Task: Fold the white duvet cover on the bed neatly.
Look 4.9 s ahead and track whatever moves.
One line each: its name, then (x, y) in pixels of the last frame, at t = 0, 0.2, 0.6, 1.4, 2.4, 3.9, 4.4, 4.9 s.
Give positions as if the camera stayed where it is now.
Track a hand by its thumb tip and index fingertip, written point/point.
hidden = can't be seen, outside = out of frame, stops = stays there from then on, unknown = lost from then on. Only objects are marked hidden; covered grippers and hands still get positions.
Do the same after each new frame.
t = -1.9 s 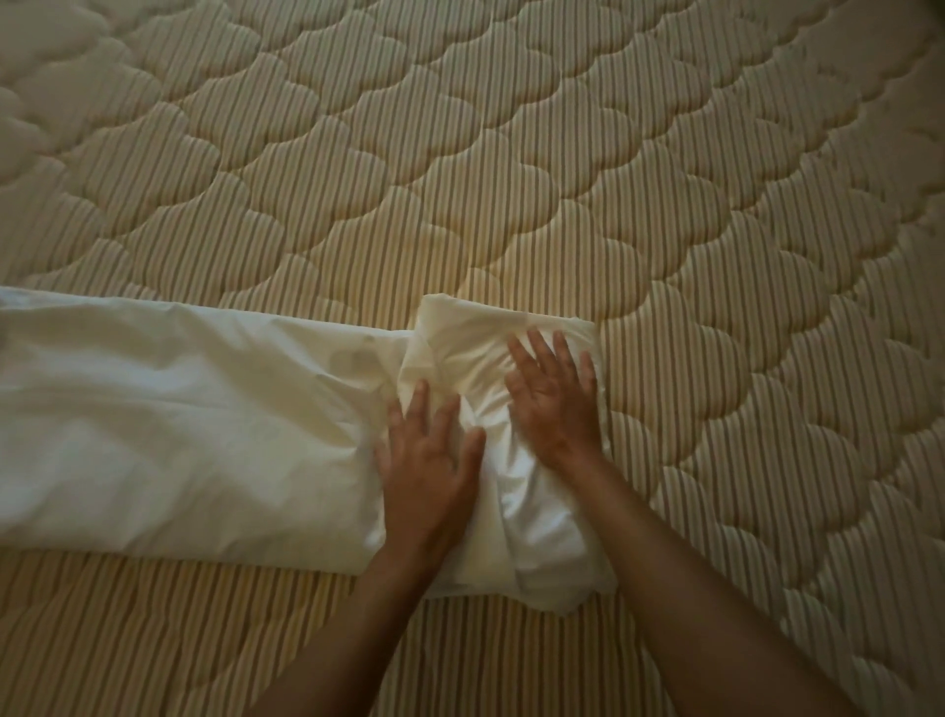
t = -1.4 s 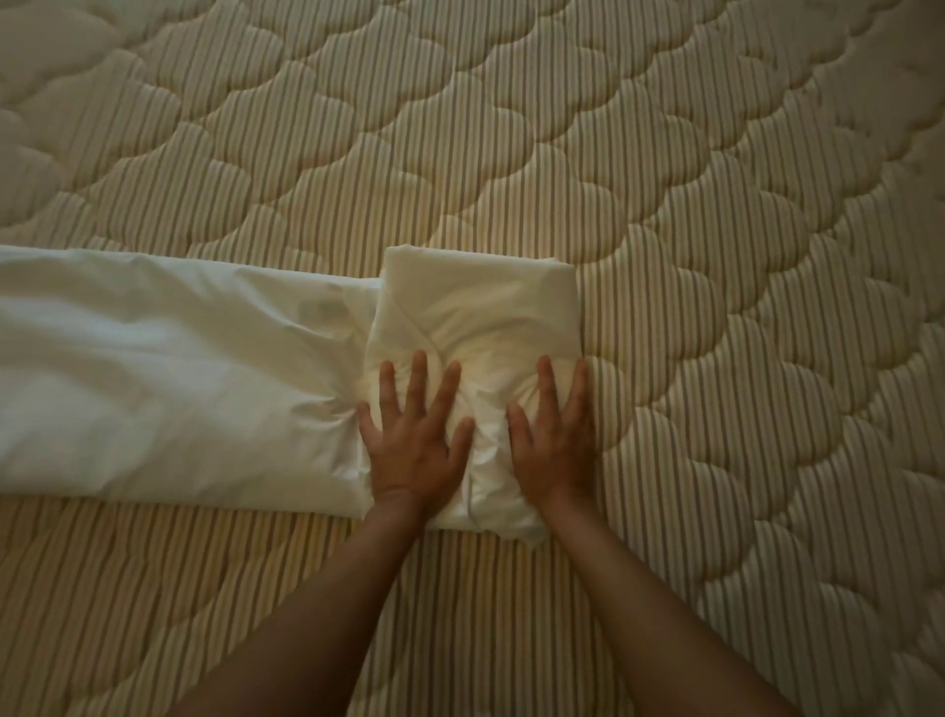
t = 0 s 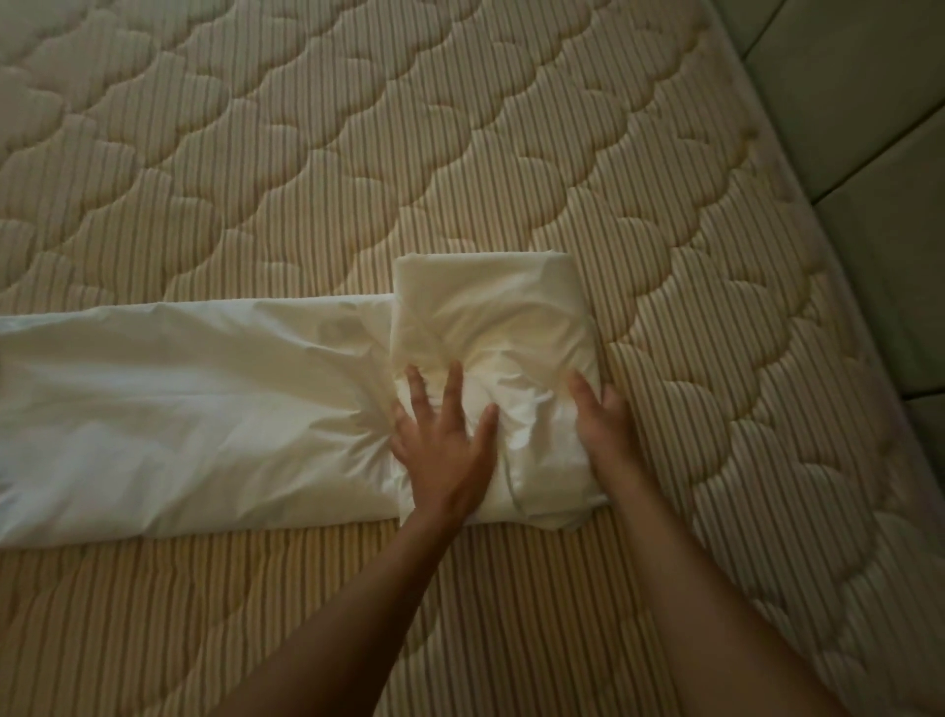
white duvet cover: (317, 407) (329, 402) (303, 405) (87, 426) (113, 423) (146, 433) (154, 432) (158, 419)
left hand: (495, 409)/(457, 362) (468, 371)/(443, 345) (438, 379)/(435, 340) (149, 388)/(195, 358) (164, 411)/(153, 382) (76, 505)/(37, 546) (41, 492)/(49, 502) (61, 468)/(71, 475)
right hand: (569, 368)/(570, 385) (558, 375)/(569, 388) (517, 380)/(526, 352) (219, 404)/(227, 355) (234, 355)/(242, 302) (224, 375)/(238, 323) (205, 349)/(229, 345) (240, 319)/(265, 334)

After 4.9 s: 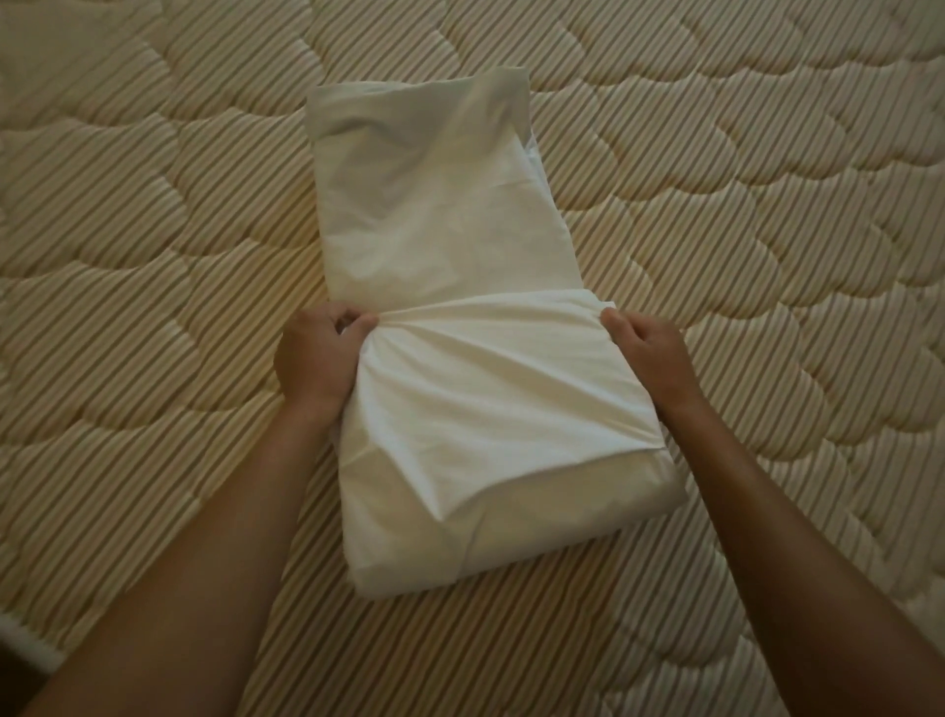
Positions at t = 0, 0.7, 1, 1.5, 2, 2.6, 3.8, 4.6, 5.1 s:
white duvet cover: (475, 340) (475, 331) (495, 348) (472, 363) (482, 347) (477, 346) (477, 350) (500, 393) (495, 383)
left hand: (372, 315)/(368, 322) (548, 317)/(530, 289) (580, 305)/(561, 305) (575, 289)/(561, 300) (582, 247)/(563, 259) (609, 301)/(575, 299) (566, 332)/(557, 298) (518, 401)/(506, 344) (502, 415)/(504, 349)
right hand: (608, 312)/(629, 351) (595, 277)/(587, 309) (669, 375)/(634, 388) (656, 462)/(666, 454) (672, 464)/(672, 461) (663, 442)/(656, 454) (646, 457)/(640, 504) (570, 555)/(563, 541) (526, 580)/(509, 544)

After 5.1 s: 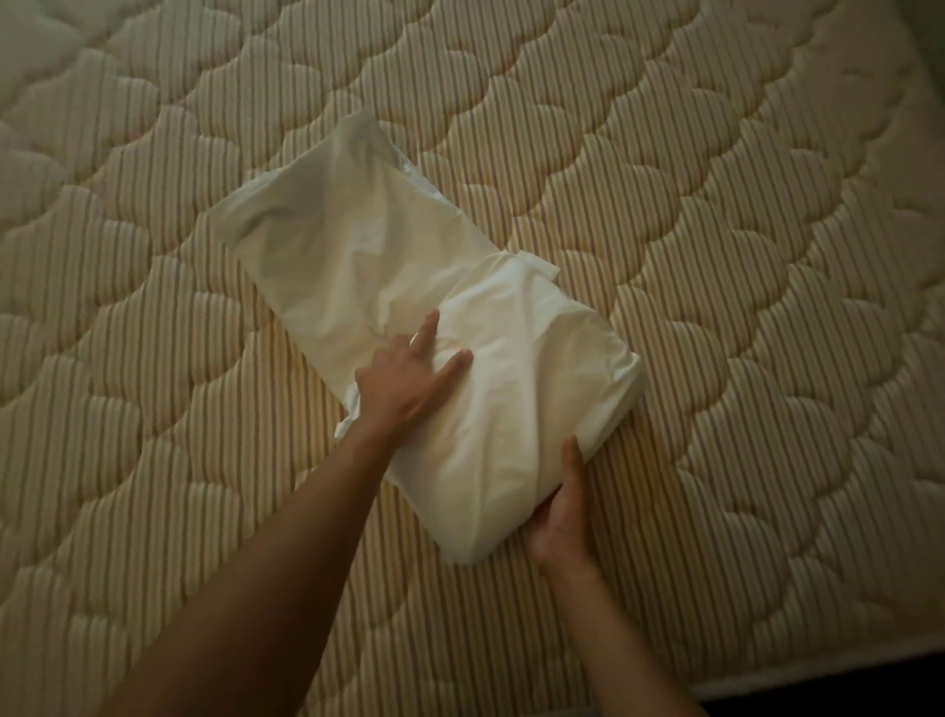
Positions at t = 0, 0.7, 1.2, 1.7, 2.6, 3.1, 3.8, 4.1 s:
white duvet cover: (443, 333) (497, 410) (556, 432) (435, 382) (403, 377) (407, 369) (415, 371) (417, 373)
left hand: (464, 348)/(432, 308) (536, 427)/(489, 379) (624, 400)/(602, 351) (408, 335)/(446, 331) (321, 341)/(321, 350) (318, 323)/(317, 327) (361, 328)/(320, 313) (356, 320)/(312, 321)
right hand: (559, 431)/(541, 429) (643, 471)/(652, 457) (686, 446)/(685, 406) (481, 369)/(484, 318) (431, 324)/(456, 275) (443, 304)/(483, 266) (395, 272)/(407, 226) (416, 288)/(433, 237)

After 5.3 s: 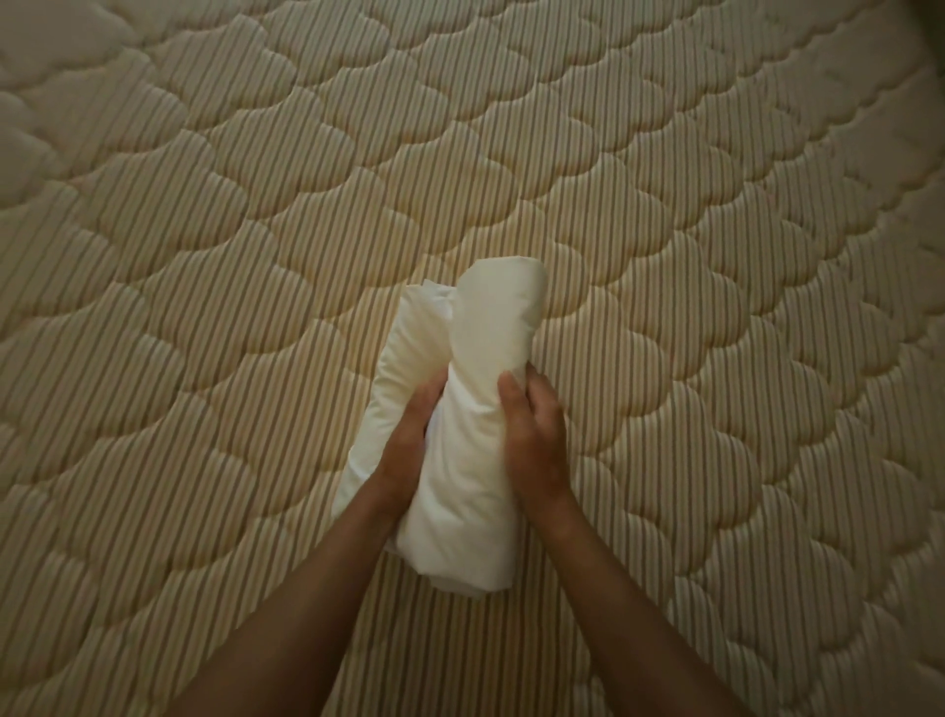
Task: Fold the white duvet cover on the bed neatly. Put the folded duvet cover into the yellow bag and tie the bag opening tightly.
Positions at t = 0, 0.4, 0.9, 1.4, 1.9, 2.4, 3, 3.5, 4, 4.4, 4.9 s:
white duvet cover: (458, 426) (409, 408) (396, 389) (408, 398) (419, 434) (232, 632) hidden hidden hidden hidden hidden
left hand: (443, 379)/(482, 375) (375, 371)/(415, 396) (365, 393)/(348, 362) (363, 390)/(348, 383) (397, 449)/(402, 460) outside/(207, 646) unknown
right hand: (501, 374)/(492, 368) (413, 338)/(459, 293) (402, 337)/(437, 301) (388, 326)/(441, 278) (421, 401)/(443, 392) (237, 584)/(279, 538) unknown

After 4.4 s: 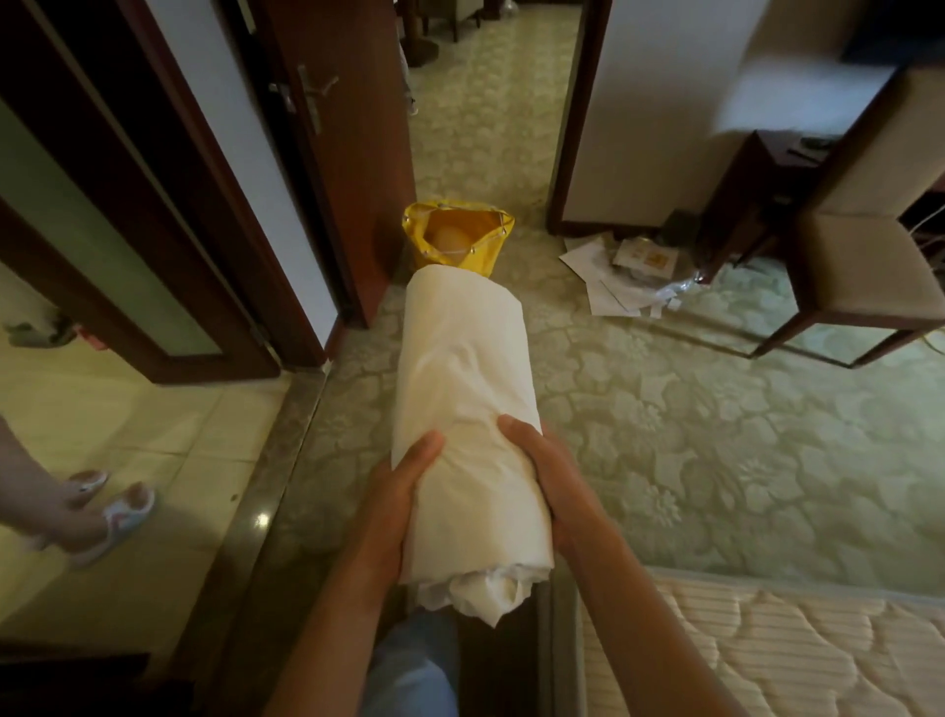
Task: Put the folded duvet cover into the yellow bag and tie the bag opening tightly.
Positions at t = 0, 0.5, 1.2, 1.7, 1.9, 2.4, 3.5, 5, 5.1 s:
white duvet cover: (467, 436) (443, 150) (545, 53) (530, 46) (528, 45) (530, 112) (475, 209) hidden (459, 217)
left hand: (445, 432)/(444, 432) (442, 203)/(449, 220) (525, 106)/(522, 126) (517, 91)/(511, 110) (517, 83)/(511, 105) (521, 134)/(512, 158) (466, 219)/(465, 233) unknown
right hand: (493, 420)/(493, 414) (480, 201)/(481, 206) (547, 107)/(544, 113) (534, 92)/(530, 101) (536, 87)/(533, 94) (528, 134)/(526, 145) (474, 218)/(471, 233) unknown

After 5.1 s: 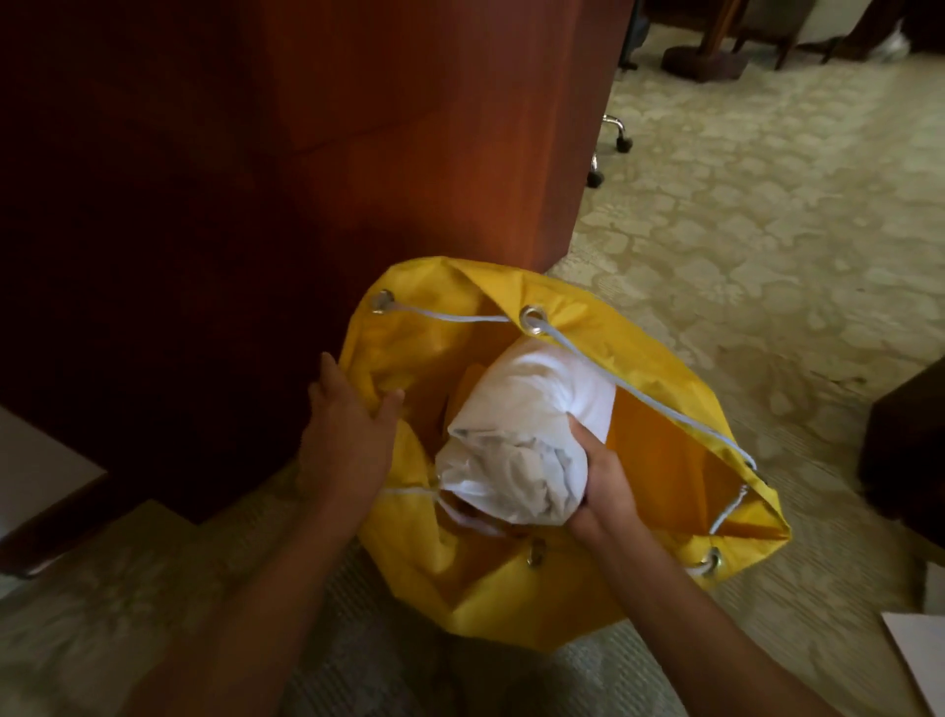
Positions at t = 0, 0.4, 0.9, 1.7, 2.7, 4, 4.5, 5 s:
white duvet cover: (526, 432) (514, 414) (489, 405) (533, 399) stops
yellow drawstring bag: (554, 458) (564, 459) (572, 455) (580, 459) (595, 413) (560, 443) (606, 423) (584, 391)
left hand: (399, 386)/(322, 351) (418, 375)/(386, 362) (422, 363)/(399, 350) (427, 341)/(420, 324) (474, 237)/(491, 269) (465, 381)/(438, 437) (486, 279)/(455, 338) (481, 193)/(455, 246)
right hand: (560, 423)/(522, 429) (499, 442)/(555, 443) (494, 440)/(516, 438) (602, 340)/(636, 311) (690, 238)/(670, 292) (750, 260)/(719, 303) (762, 391)/(769, 412) (786, 279)/(787, 332)

